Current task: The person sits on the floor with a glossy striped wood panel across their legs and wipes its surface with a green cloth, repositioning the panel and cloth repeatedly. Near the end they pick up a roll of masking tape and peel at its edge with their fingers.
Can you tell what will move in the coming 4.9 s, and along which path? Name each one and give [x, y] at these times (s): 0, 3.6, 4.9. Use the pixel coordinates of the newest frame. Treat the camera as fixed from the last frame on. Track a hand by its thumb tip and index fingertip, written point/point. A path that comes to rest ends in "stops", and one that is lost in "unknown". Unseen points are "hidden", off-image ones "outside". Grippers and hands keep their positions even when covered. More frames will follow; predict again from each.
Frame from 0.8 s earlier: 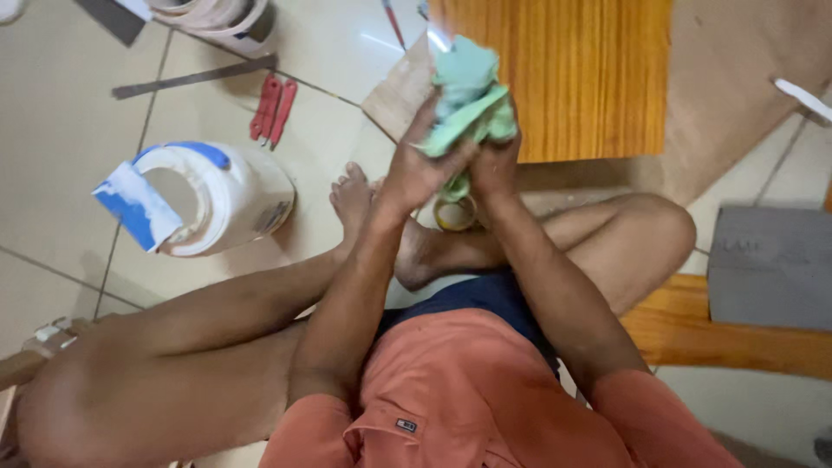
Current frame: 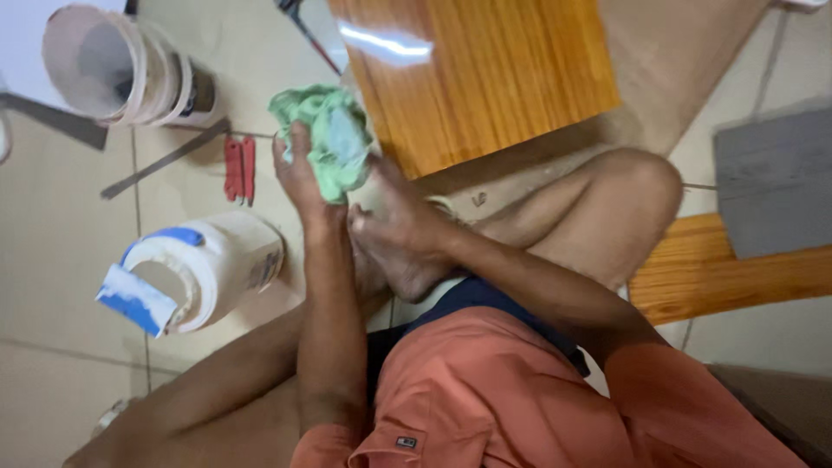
green cloth: [325, 134] [450, 48] [455, 68]
glossy striped wood panel: [478, 65] [494, 69] [494, 85]
left hand: [313, 131]/[313, 121] [454, 77]/[444, 48] [454, 84]/[434, 51]

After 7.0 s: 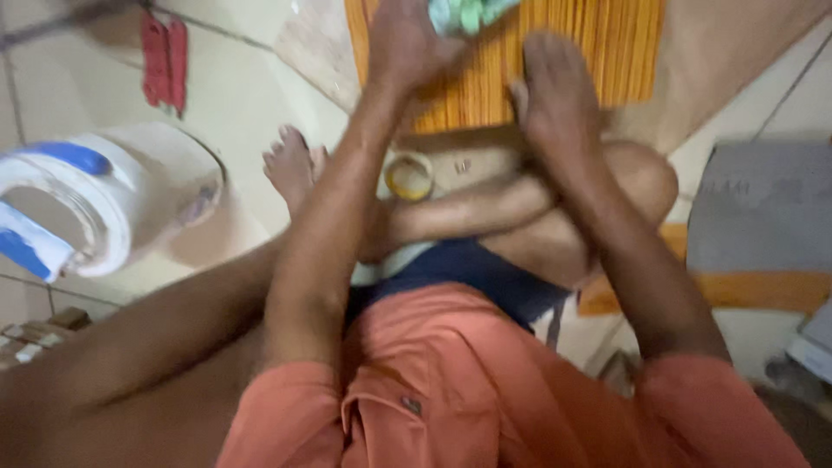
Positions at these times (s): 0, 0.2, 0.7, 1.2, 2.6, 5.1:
green cloth: [468, 13] [476, 0] [463, 19] [468, 13] outside [473, 14]
left hand: [458, 40]/outside [462, 35]/outside [461, 40]/outside [459, 38]/outside [458, 42]/outside [464, 72]/[444, 2]
right hand: [515, 93]/[536, 48] [513, 95]/[534, 46] [491, 107]/[531, 37] [490, 112]/[529, 40] outside outside

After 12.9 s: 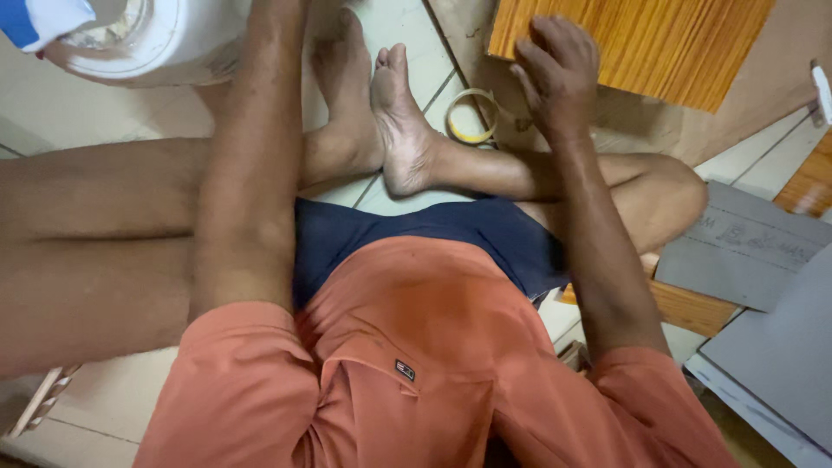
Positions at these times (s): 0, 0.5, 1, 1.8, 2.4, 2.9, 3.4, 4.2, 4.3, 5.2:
glossy striped wood panel: [637, 29] [633, 38] [614, 51] [581, 49] [598, 24] [616, 14] [632, 4] [619, 39] [599, 58] [599, 39]
right hand: [522, 72]/[528, 47] [513, 62]/[516, 48] [546, 87]/[546, 70] [659, 127]/[673, 107] [639, 124]/[667, 98] unknown

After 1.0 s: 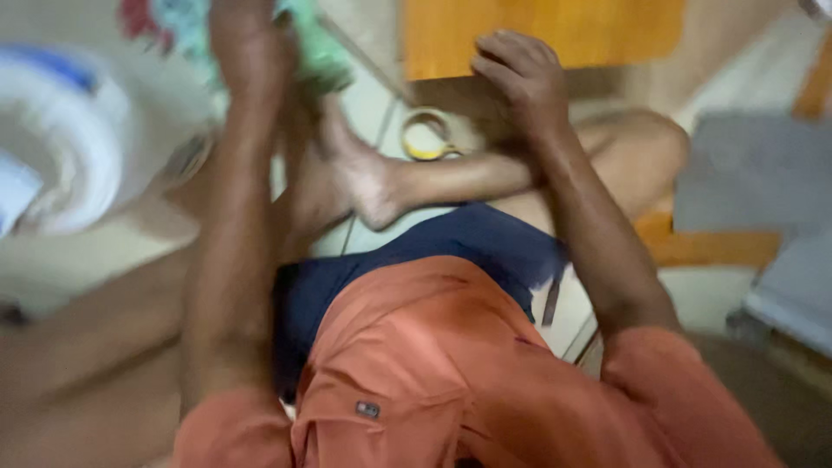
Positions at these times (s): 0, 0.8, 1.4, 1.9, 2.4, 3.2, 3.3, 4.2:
glossy striped wood panel: [546, 23] [509, 35] outside outside outside outside [550, 22] [538, 7]
right hand: [491, 79]/[484, 64] [621, 82]/[628, 59] [609, 77]/[630, 43] unknown

